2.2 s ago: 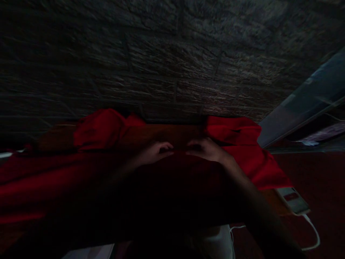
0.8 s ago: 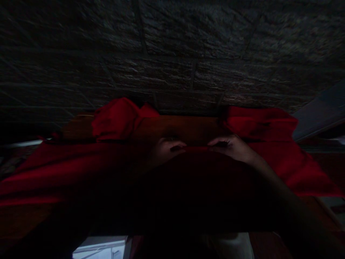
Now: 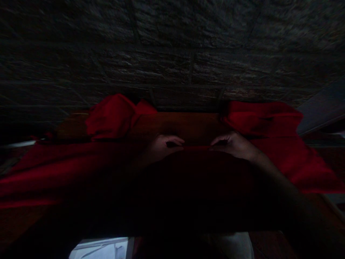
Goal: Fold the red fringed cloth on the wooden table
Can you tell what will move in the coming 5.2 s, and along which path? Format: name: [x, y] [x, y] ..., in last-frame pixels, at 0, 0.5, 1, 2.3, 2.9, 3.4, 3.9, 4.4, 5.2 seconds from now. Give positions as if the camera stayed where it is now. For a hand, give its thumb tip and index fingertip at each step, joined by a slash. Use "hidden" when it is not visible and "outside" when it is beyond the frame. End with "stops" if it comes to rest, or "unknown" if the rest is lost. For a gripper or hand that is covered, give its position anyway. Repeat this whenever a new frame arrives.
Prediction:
long flat red cloth: [181, 174] [185, 177] [183, 174] [178, 175] [167, 175] [167, 175] [170, 173] [170, 171] [174, 168]
left hand: [183, 148]/[184, 144] [184, 149]/[186, 144] [183, 149]/[184, 145] [177, 150]/[175, 150] [134, 153]/[129, 155] [125, 152]/[125, 151] [122, 156]/[127, 147] [149, 150]/[143, 155] [168, 191]/[177, 160]
right hand: [210, 149]/[209, 149] [208, 151]/[203, 148] [204, 149]/[202, 150] [204, 148]/[202, 149] [204, 151]/[201, 150] [204, 150]/[202, 150] [203, 150]/[199, 145] [175, 149]/[175, 151] [224, 211]/[221, 184]

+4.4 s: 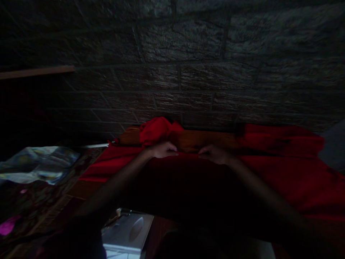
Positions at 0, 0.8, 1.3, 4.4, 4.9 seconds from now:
long flat red cloth: [191, 178] [202, 177] [199, 178] [183, 166] [183, 166]
crumpled red cloth: [158, 131] [158, 131] [158, 131] [151, 132] [155, 127]
left hand: [179, 155]/[174, 158] [192, 189]/[200, 165] [193, 203]/[202, 179] [64, 93]/[63, 96] [150, 121]/[148, 112]
right hand: [198, 156]/[198, 159] [241, 214]/[238, 188] [282, 222]/[284, 198] unknown

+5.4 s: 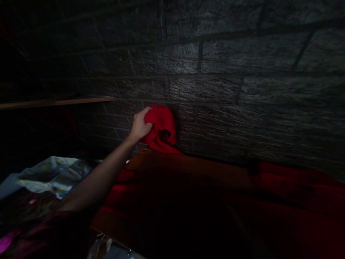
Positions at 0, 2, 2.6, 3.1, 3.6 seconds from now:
long flat red cloth: [208, 212] [208, 212] [193, 208] [206, 224] [212, 228]
crumpled red cloth: [161, 127] [162, 159] [170, 158] stops
left hand: [152, 121]/[157, 115] [149, 164]/[152, 160] unknown
right hand: [216, 221]/[217, 191] [197, 168]/[194, 166] [223, 198]/[219, 184] [218, 190]/[220, 193] [214, 193]/[216, 194]

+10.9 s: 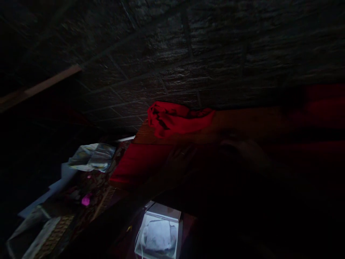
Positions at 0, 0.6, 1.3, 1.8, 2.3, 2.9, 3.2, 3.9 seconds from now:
long flat red cloth: [229, 176] [226, 171] [220, 166] [222, 168] [223, 169] [222, 167] [222, 167] [226, 171]
left hand: [196, 168]/[196, 148] [193, 151]/[188, 146] [193, 150]/[194, 144] [192, 148]/[192, 144] [190, 147]/[191, 147] [189, 146]/[192, 146] [190, 147]/[191, 146] [187, 148]/[189, 149]

